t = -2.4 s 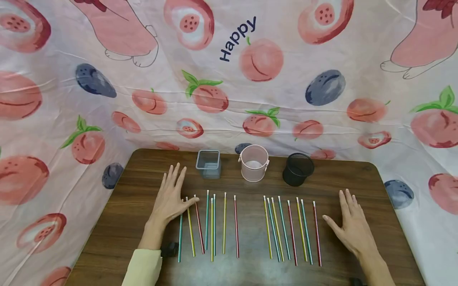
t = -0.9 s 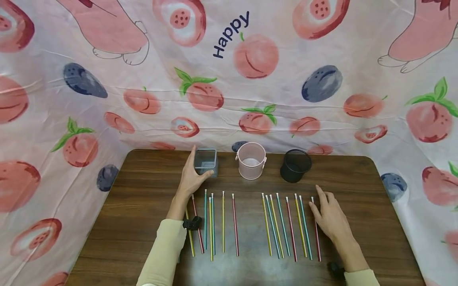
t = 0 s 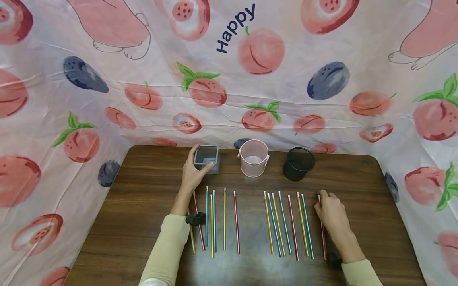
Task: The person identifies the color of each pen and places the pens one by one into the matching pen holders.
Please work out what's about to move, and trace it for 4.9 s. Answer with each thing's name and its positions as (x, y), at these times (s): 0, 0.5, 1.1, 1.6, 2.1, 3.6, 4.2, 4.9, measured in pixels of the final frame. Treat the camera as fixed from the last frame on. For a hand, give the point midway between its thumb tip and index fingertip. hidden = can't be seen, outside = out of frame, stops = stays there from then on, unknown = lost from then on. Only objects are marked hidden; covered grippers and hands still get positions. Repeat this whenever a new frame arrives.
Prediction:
red pencil with white tip: (323, 228) (319, 215) (302, 197) (280, 180) (266, 167) (234, 137) (225, 140) (217, 142)
right hand: (312, 197) (312, 186) (303, 171) (286, 156) (273, 146) (239, 117) (226, 118) (246, 128)

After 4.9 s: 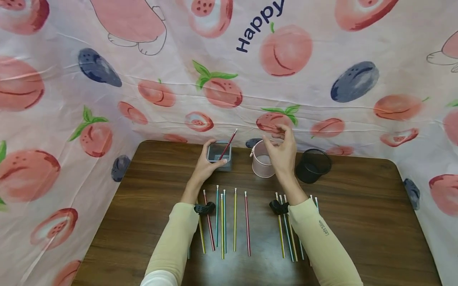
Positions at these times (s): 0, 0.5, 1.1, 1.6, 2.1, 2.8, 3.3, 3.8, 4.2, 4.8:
right hand: (262, 131) (267, 135) (279, 146) (287, 158) (293, 169) (299, 184) (298, 192) (295, 197) stops

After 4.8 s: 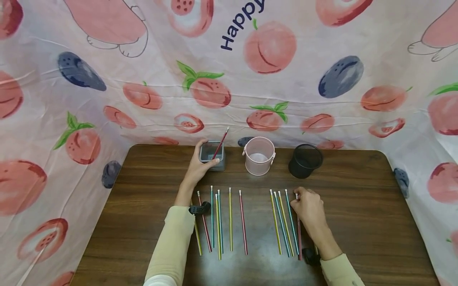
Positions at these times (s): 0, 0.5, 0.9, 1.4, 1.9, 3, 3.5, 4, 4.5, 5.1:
red pencil with white tip: (298, 226) (292, 212) (286, 207) (274, 191) (263, 179) (244, 159) (239, 151) (236, 142) (230, 132) (229, 136)
right hand: (288, 196) (287, 182) (283, 176) (273, 161) (264, 149) (247, 134) (245, 126) (240, 118) (235, 109) (232, 112)

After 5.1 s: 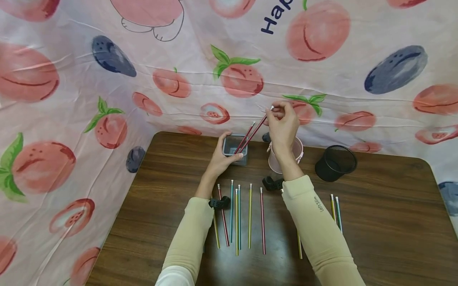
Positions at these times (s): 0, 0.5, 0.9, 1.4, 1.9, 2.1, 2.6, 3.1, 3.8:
red pencil with white tip: (255, 132) (245, 137) stops
right hand: (262, 107) (263, 110) (263, 123) (264, 138) (267, 153) (265, 158) (263, 166) (256, 178) (255, 189)

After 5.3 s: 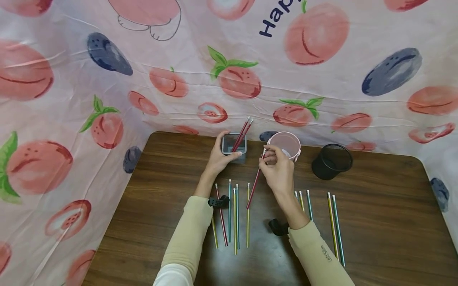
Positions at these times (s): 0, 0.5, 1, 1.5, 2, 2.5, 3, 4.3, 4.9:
red pencil with white tip: (256, 179) (256, 159) (257, 147) (258, 130) (253, 128) (244, 138) stops
left hand: (226, 142) (227, 142) (228, 142) (227, 143) (227, 143) (227, 143) (228, 144) (209, 152) (203, 169)
right hand: (254, 153) (258, 134) (262, 124) (264, 108) (260, 108) (253, 114) (243, 127) (231, 142) (230, 144)

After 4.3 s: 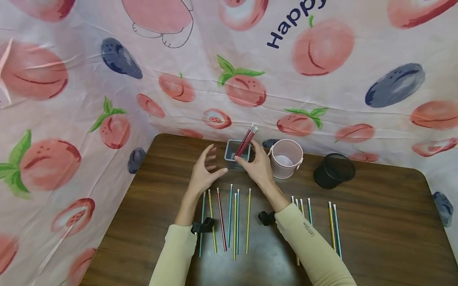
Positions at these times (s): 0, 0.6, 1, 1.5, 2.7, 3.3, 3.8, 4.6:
red pencil with white tip: (222, 219) (222, 219) (222, 219) (222, 220) (218, 204) (220, 191) (220, 170) (227, 146)
left hand: (213, 156) (206, 172) (208, 178) (212, 188) (206, 176) (203, 163) (204, 143) (206, 121)

